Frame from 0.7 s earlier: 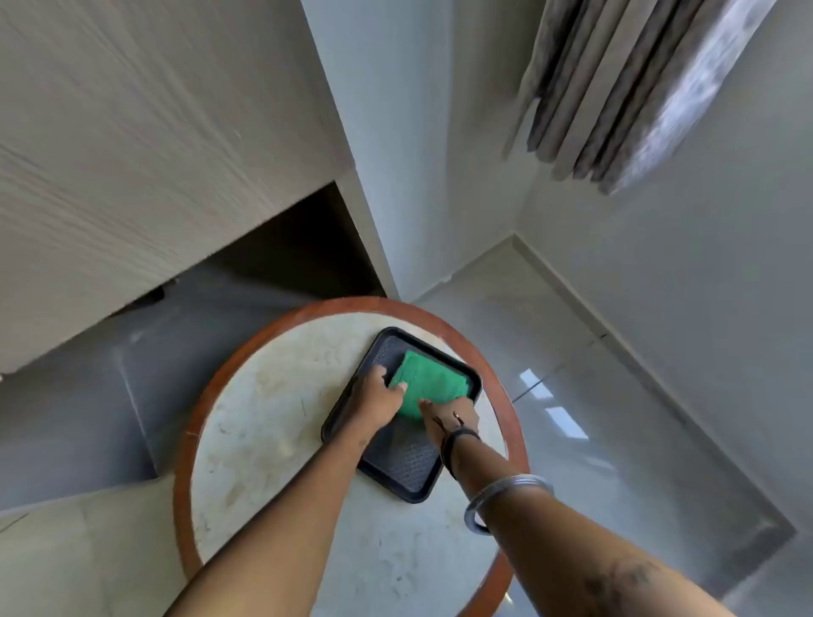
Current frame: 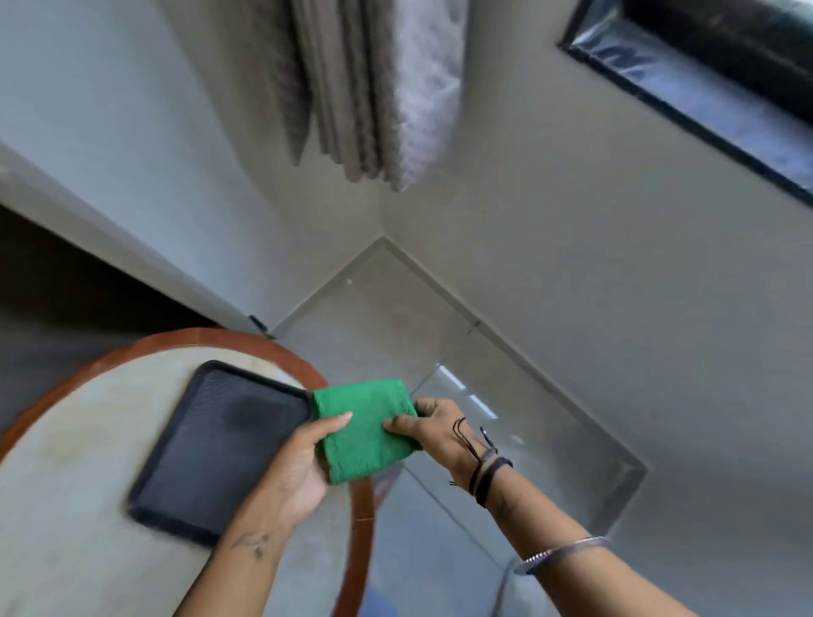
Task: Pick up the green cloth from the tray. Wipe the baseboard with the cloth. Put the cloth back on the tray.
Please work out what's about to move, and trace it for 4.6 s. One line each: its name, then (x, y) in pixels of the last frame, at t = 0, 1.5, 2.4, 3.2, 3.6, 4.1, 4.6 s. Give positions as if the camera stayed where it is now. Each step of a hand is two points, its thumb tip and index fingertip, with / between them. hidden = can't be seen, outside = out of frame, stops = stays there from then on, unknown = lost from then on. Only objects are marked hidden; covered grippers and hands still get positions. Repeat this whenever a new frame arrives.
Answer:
folded green cloth: (365, 427) (499, 357) (538, 394) (546, 398) (551, 399) (507, 422) (307, 532)
left hand: (367, 421)/(380, 408) (511, 343)/(513, 346) (548, 375)/(560, 386) (562, 378)/(568, 387) (550, 396)/(553, 393) (495, 402)/(507, 401) (288, 511)/(276, 480)
right hand: (396, 424)/(393, 423) (600, 324)/(623, 307) (602, 325)/(624, 307) (596, 332)/(606, 312) (595, 333)/(603, 313) (540, 407)/(545, 388) (315, 539)/(326, 499)

